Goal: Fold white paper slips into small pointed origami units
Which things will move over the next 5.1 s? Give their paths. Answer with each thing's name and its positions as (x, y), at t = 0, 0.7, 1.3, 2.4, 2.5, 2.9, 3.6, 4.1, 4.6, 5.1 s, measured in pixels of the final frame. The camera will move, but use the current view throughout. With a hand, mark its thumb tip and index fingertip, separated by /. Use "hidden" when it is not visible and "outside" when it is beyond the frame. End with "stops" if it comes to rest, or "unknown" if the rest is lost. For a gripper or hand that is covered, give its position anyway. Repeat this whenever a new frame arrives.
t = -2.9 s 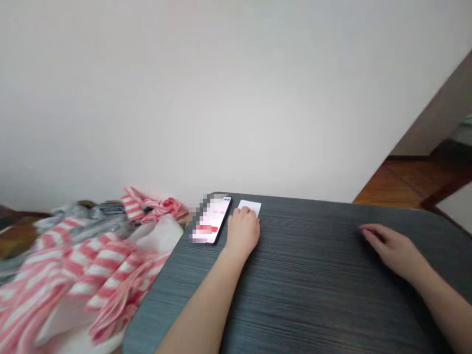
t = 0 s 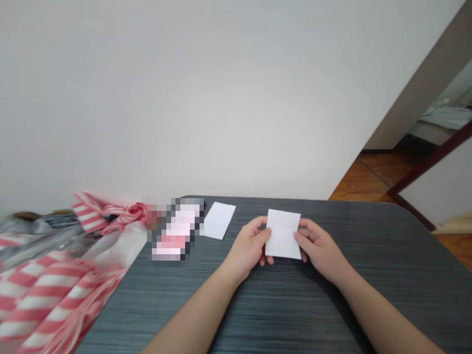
white paper slip: (283, 234) (283, 243) (287, 237) (286, 236) (286, 236) (287, 236) (289, 245) stops
left hand: (276, 228)/(279, 224) (278, 238)/(279, 229) (276, 234)/(277, 247) (277, 235)/(278, 250) (277, 234)/(278, 249) (276, 234)/(278, 249) (280, 240)/(281, 256) stops
right hand: (293, 233)/(287, 226) (294, 237)/(287, 230) (294, 235)/(290, 229) (294, 235)/(289, 229) (294, 235)/(289, 229) (293, 236)/(290, 229) (284, 233)/(279, 235) (284, 232)/(282, 240) (286, 231)/(284, 239) (290, 231)/(289, 239)

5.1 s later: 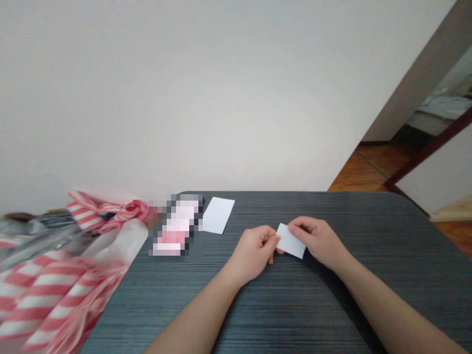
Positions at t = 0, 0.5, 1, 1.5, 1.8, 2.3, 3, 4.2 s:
white paper slip: (291, 241) (290, 240) (290, 238) (287, 234) (288, 235) (283, 252) (285, 249) (284, 236)
left hand: (281, 236)/(282, 251) (280, 236)/(281, 250) (279, 235)/(280, 249) (277, 232)/(279, 246) (279, 235)/(279, 248) (281, 238)/(284, 245) (280, 234)/(279, 245) (277, 232)/(277, 240)
right hand: (291, 228)/(289, 236) (295, 229)/(295, 239) (299, 229)/(300, 240) (301, 228)/(302, 239) (302, 229)/(306, 240) (292, 241)/(296, 251) (294, 237)/(295, 245) (290, 237)/(288, 232)

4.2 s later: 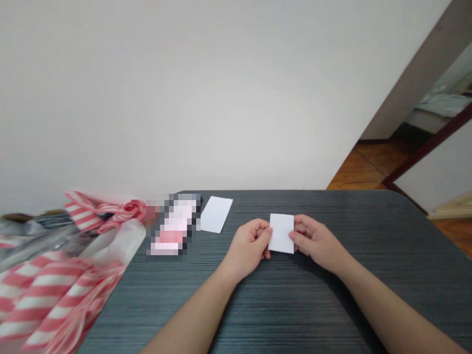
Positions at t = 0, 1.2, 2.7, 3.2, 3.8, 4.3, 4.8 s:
white paper slip: (282, 233) (282, 235) (283, 233) (285, 240) (287, 244) (287, 241) (284, 239)
left hand: (274, 229)/(274, 237) (275, 232)/(275, 224) (278, 232)/(277, 241) (279, 237)/(277, 251) (280, 238)/(281, 252) (278, 238)/(279, 251) (278, 237)/(277, 249)
right hand: (288, 234)/(286, 230) (289, 235)/(282, 231) (291, 232)/(284, 227) (284, 234)/(279, 235) (282, 231)/(283, 241) (285, 231)/(285, 241) (287, 232)/(287, 240)

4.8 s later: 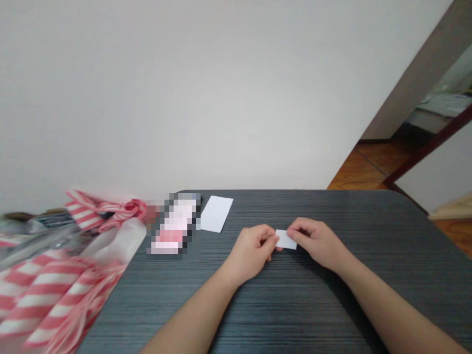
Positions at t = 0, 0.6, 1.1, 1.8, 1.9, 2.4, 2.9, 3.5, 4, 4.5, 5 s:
left hand: (279, 238)/(279, 250) (279, 237)/(279, 248) (279, 237)/(278, 246) (279, 237)/(278, 249) (280, 237)/(279, 249) (279, 236)/(278, 249) (273, 228)/(274, 242) (279, 235)/(279, 247) (279, 234)/(282, 243) (278, 232)/(284, 235) (279, 233)/(284, 240)
right hand: (289, 233)/(289, 240) (293, 232)/(293, 241) (294, 231)/(295, 240) (289, 237)/(288, 245) (288, 236)/(289, 245) (289, 237)/(292, 247) (292, 234)/(295, 243) (290, 232)/(291, 237) (289, 234)/(289, 231) (291, 244)/(291, 236) (291, 248)/(290, 238)

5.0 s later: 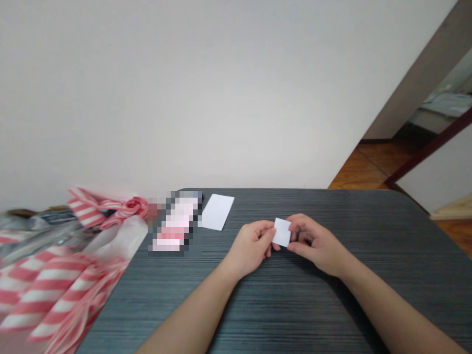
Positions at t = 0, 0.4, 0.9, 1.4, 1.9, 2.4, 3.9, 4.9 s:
left hand: (278, 230)/(284, 238) (280, 233)/(286, 238) (282, 236)/(288, 244) (284, 240)/(291, 236) (283, 239)/(290, 236) (283, 240)/(289, 237) (281, 236)/(285, 252) (282, 236)/(282, 253)
right hand: (290, 246)/(289, 236) (289, 240)/(287, 244) (288, 233)/(289, 241) (288, 232)/(286, 237) (288, 235)/(289, 239) (287, 234)/(290, 241) (290, 231)/(292, 235) (287, 235)/(289, 225)

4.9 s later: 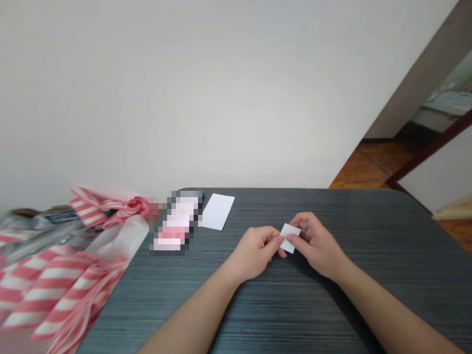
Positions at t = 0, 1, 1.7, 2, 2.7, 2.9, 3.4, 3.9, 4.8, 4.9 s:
left hand: (284, 238)/(284, 255) (284, 239)/(283, 255) (284, 240)/(282, 254) (282, 236)/(281, 252) (282, 237)/(281, 253) (283, 238)/(282, 254) (282, 237)/(282, 253) (283, 238)/(281, 253) (283, 236)/(282, 248) (283, 235)/(282, 245)
right hand: (289, 237)/(291, 227) (288, 239)/(292, 248) (288, 238)/(293, 248) (292, 234)/(296, 243) (289, 236)/(292, 242) (288, 239)/(291, 247) (291, 234)/(300, 246) stops

